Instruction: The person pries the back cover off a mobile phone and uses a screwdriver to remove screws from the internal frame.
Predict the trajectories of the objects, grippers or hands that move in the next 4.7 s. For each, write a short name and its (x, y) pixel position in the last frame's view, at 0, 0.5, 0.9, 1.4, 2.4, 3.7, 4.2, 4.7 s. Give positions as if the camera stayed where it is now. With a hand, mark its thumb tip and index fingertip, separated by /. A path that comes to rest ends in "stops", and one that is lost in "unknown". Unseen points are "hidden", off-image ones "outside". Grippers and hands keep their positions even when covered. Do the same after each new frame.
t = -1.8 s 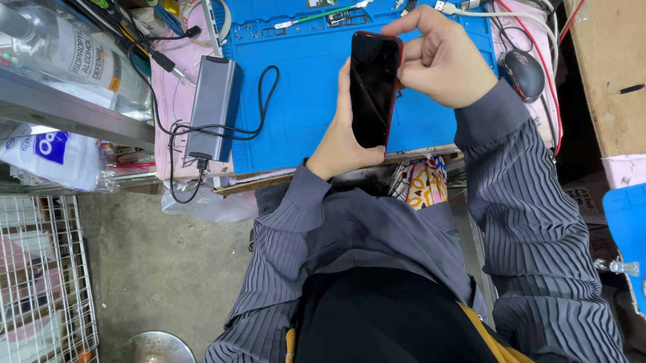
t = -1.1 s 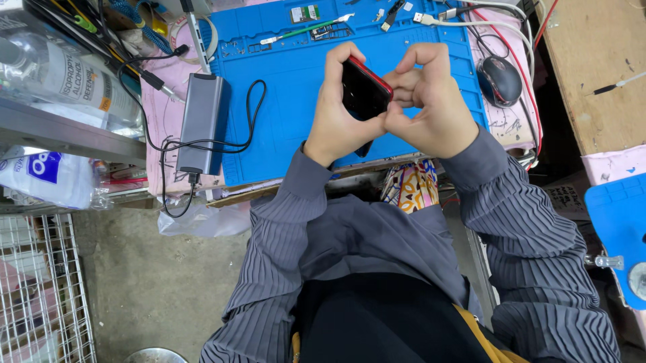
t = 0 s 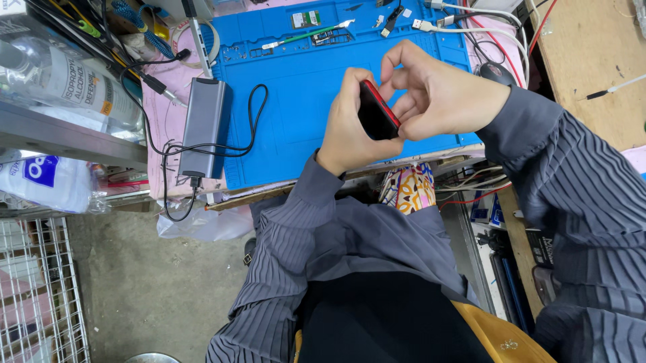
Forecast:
smartphone body with black screen and battery: (374, 113) (383, 122) (384, 125) (390, 126) (369, 113) (349, 95) (357, 95) (359, 97)
red phone back cover with black inside: (383, 104) (391, 111) (398, 119) (406, 113) (411, 115) (359, 98) (371, 96) (372, 97)
left hand: (404, 138)/(375, 88) (417, 149)/(382, 92) (419, 152)/(379, 89) (418, 149)/(394, 88) (417, 133)/(356, 86) (381, 125)/(339, 93) (388, 141)/(338, 88) (384, 161)/(337, 85)
right hand: (407, 130)/(382, 82) (405, 141)/(397, 87) (418, 150)/(387, 85) (416, 137)/(407, 80) (417, 122)/(403, 97) (387, 157)/(393, 127) (394, 164)/(389, 111) (392, 165)/(381, 109)

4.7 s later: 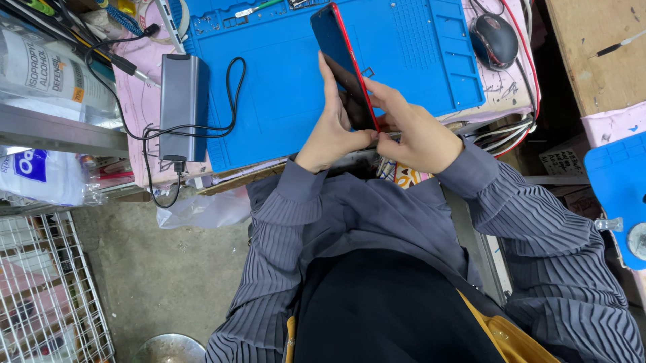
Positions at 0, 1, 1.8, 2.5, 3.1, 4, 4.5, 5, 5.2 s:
smartphone body with black screen and battery: (342, 67) (347, 68) (345, 73) (364, 67) (357, 70) (349, 71) (355, 75) (375, 76) (379, 74)
red phone back cover with black inside: (356, 67) (363, 68) (351, 73) (384, 68) (372, 74) (359, 72) (368, 77) (399, 74) (403, 72)
left hand: (374, 135)/(319, 55) (376, 128)/(324, 54) (361, 125)/(337, 51) (386, 130)/(341, 49) (380, 126)/(338, 50) (369, 125)/(332, 52) (376, 123)/(337, 49) (387, 130)/(341, 43) (387, 129)/(344, 43)
right hand: (383, 139)/(367, 79) (381, 136)/(375, 84) (374, 143)/(356, 70) (384, 103)/(386, 27) (387, 109)/(381, 31) (375, 141)/(360, 81) (389, 124)/(373, 63) (404, 89)/(401, 27) (404, 85)/(406, 24)

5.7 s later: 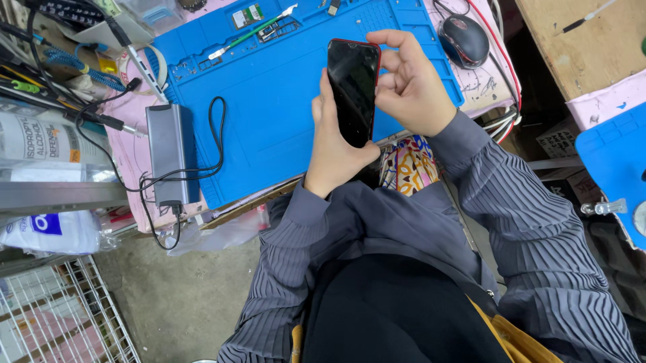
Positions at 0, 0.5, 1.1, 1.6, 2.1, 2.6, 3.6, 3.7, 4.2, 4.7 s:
smartphone body with black screen and battery: (353, 92) (357, 87) (347, 100) (350, 104) (354, 101) (348, 103) (345, 101) (347, 99) (345, 106) (319, 101)
red phone back cover with black inside: (376, 86) (379, 85) (358, 106) (363, 103) (367, 101) (359, 104) (352, 103) (355, 102) (353, 105) (332, 91)
left hand: (370, 141)/(318, 69) (371, 137)/(326, 66) (352, 140)/(342, 88) (351, 146)/(344, 93) (354, 143)/(350, 94) (347, 141)/(346, 92) (342, 133)/(346, 88) (342, 135)/(346, 92) (333, 134)/(340, 100) (318, 98)/(314, 73)
right hand: (377, 93)/(371, 38) (386, 78)/(380, 28) (361, 97)/(344, 45) (374, 81)/(349, 52) (382, 71)/(374, 51) (377, 67)/(362, 56) (368, 50)/(357, 57) (369, 50)/(359, 52) (372, 53)/(368, 57) (341, 152)/(320, 98)

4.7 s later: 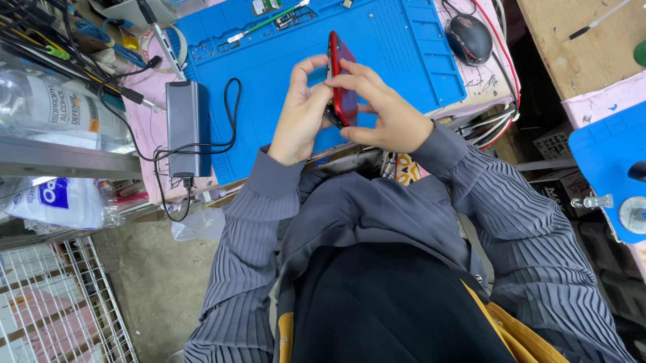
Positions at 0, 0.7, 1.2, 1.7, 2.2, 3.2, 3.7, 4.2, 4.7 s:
smartphone body with black screen and battery: (330, 89) (337, 94) (310, 96) (311, 91) (315, 81) (294, 63) (293, 66) (288, 65) (307, 80)
red phone back cover with black inside: (343, 80) (371, 67) (399, 51) (390, 45) (390, 45) (390, 45) (390, 45) (390, 45) (385, 39)
left hand: (329, 85)/(326, 62) (331, 115)/(320, 78) (299, 106)/(285, 84) (330, 109)/(307, 82) (294, 114)/(273, 89) (260, 94)/(255, 85) (260, 93)/(257, 84) (257, 94)/(252, 84) (274, 106)/(272, 97)
right hand: (348, 139)/(331, 84) (382, 107)/(374, 60) (421, 57)/(438, 33) (340, 124)/(336, 91) (344, 96)/(334, 78) (363, 82)/(368, 78) (389, 53)/(381, 45) (346, 87)/(343, 79) (380, 67)/(386, 23)

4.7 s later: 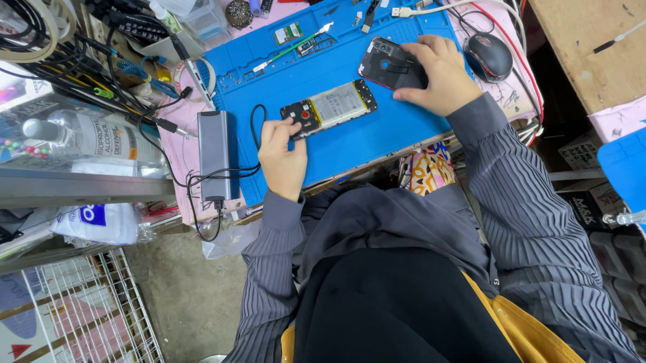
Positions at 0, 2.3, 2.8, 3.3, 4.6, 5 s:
smartphone body with black screen and battery: (329, 108) (336, 119) stops
red phone back cover with black inside: (406, 69) (418, 75) stops
red-capped precision screwdriver: hidden hidden (352, 48) (330, 65) (304, 84) (308, 87)
left hand: (299, 134)/(296, 126) (324, 142)/(298, 119) (320, 147)/(287, 113) (320, 145)/(292, 116) (306, 105)/(290, 81) (312, 92)/(300, 84)

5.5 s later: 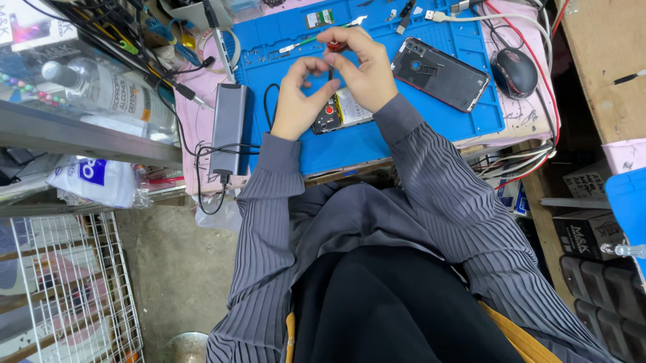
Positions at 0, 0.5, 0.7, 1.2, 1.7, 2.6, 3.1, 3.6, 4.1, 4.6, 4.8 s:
red-capped precision screwdriver: (332, 63) (326, 67) (330, 64) (322, 63) (330, 58) (327, 60) (316, 65) (308, 70) (300, 75) stops
left hand: (334, 85)/(322, 75) (331, 83)/(327, 71) (332, 83)/(325, 75) (330, 88)/(318, 80) (323, 89)/(321, 79) (324, 134)/(308, 110) (325, 132)/(308, 110) (325, 133)/(309, 111) (325, 134)/(308, 111) (304, 93)/(296, 70) (309, 83)/(300, 80)
right hand: (328, 58)/(320, 37) (331, 71)/(313, 38) (331, 71)/(318, 41) (322, 70)/(304, 39) (332, 63)/(324, 21) (325, 68)/(335, 36) (316, 72)/(321, 40) (305, 75)/(299, 49) (304, 76)/(298, 50) (306, 81)/(299, 62) (306, 79)/(303, 61)

